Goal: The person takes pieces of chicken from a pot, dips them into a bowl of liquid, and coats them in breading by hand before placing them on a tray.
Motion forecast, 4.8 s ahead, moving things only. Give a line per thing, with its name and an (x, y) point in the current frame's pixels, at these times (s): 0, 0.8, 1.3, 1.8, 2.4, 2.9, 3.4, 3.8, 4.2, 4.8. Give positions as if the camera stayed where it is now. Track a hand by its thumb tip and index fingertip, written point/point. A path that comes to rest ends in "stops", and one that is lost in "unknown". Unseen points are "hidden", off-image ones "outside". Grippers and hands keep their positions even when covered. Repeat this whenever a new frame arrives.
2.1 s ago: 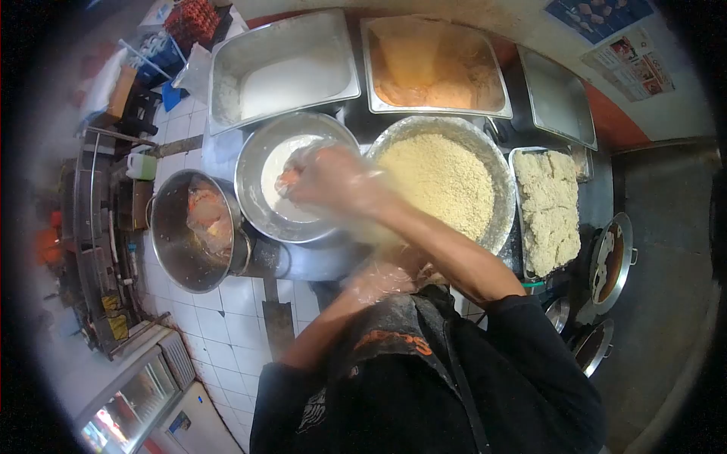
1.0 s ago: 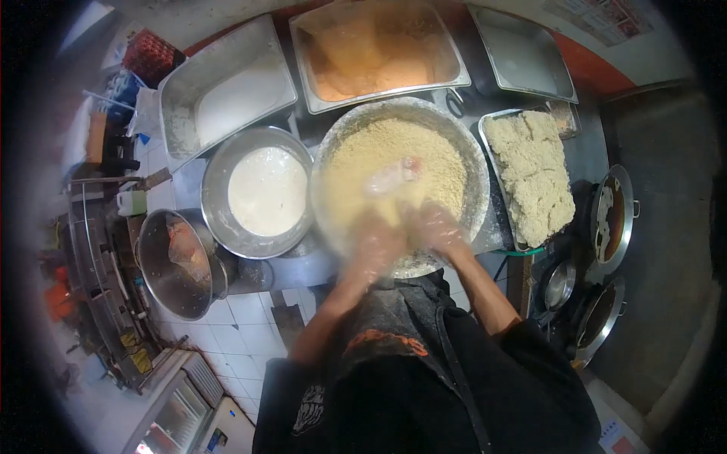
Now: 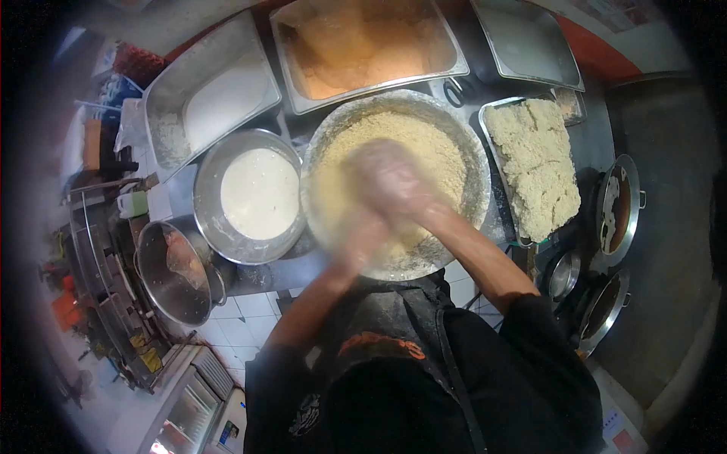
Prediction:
left hand: (370, 213)/(381, 187) (402, 157)/(428, 154) (366, 163)/(396, 161) (358, 190)/(377, 192) (385, 159)/(362, 124) (419, 185)/(427, 180) (387, 178)/(404, 171) (381, 199)/(389, 189) (388, 217)/(388, 200) (384, 226)/(376, 212)
right hand: (363, 183)/(359, 163) (376, 164)/(369, 138) (357, 171)/(341, 150) (337, 183)/(330, 158) (401, 131)/(409, 138) (378, 155)/(379, 146) (373, 167)/(358, 148) (356, 179)/(347, 154) (343, 183)/(337, 162) (339, 178)/(341, 158)

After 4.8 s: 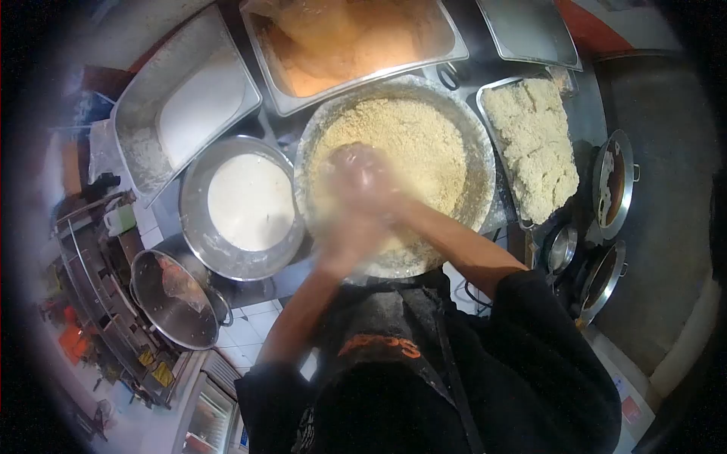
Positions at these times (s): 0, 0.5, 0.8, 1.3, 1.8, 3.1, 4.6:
chicken piece: hidden hidden hidden (422, 172) (588, 184) (549, 174) hidden
left hand: (386, 223)/(375, 207) (393, 237)/(397, 219) (389, 237)/(393, 223) (379, 224)/(379, 201) (369, 216)/(364, 195) (286, 290)/(266, 280) (177, 309)/(170, 297)
right hand: (336, 180)/(335, 157) (412, 166)/(421, 166) (410, 172)/(411, 162) (439, 197)/(450, 158) (594, 201)/(599, 174) (574, 144)/(575, 131) (353, 205)/(346, 174)

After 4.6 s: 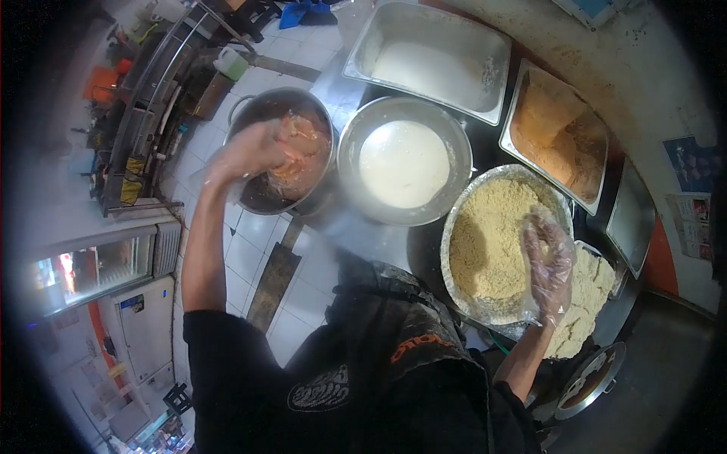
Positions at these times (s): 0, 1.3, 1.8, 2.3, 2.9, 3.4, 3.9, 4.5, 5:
chicken piece: (298, 138) (420, 203) (400, 169) (437, 156) (420, 146) (406, 170) (395, 176) (406, 179) (506, 229)
left hand: (283, 156)/(283, 143) (379, 176)/(387, 182) (360, 195)/(367, 196) (364, 195)/(369, 194) (453, 241)/(453, 232) (500, 297)/(524, 283) (529, 267)/(542, 237) (456, 300)/(470, 289) (463, 305)/(479, 293)
right hand: (526, 229)/(534, 212) (453, 201)/(454, 194) (398, 182)/(400, 179) (435, 147)/(437, 145) (420, 136)/(430, 139) (418, 170)/(424, 172) (412, 186)/(413, 182) (426, 179)/(426, 185) (512, 230)/(509, 234)

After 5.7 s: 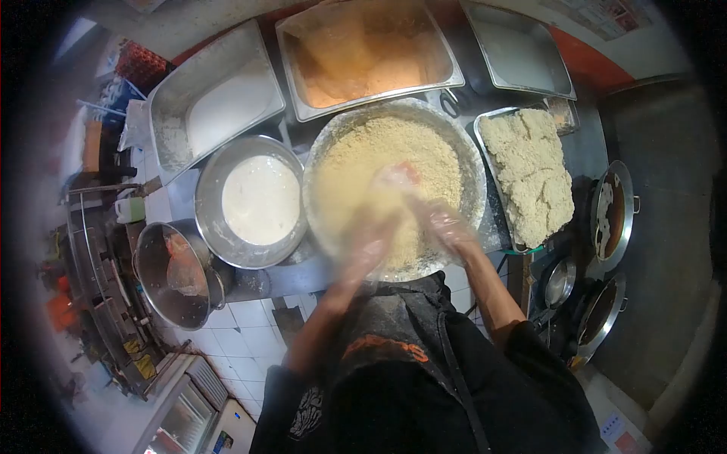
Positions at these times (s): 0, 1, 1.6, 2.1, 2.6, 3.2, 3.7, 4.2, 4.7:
right hand: (411, 197)/(416, 213) (339, 185)/(336, 168) (355, 192)/(346, 169) (346, 199)/(331, 181) (366, 160)/(371, 149) (392, 126)/(389, 130) (367, 188)/(360, 165) (344, 182)/(344, 160) (335, 192)/(339, 167)

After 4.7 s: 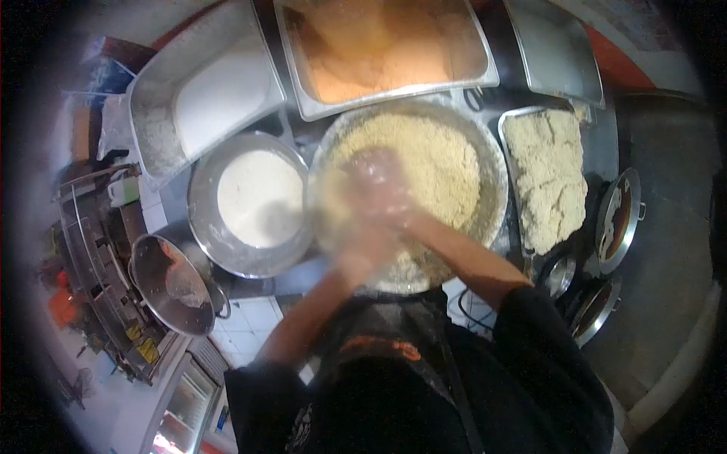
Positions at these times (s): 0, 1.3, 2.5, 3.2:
left hand: (389, 238)/(386, 222) (398, 247)/(403, 230) (388, 234)/(390, 218) (384, 234)/(382, 218)
right hand: (344, 194)/(348, 163) (423, 191)/(432, 190) (590, 179)/(588, 175) (590, 172)/(594, 163)

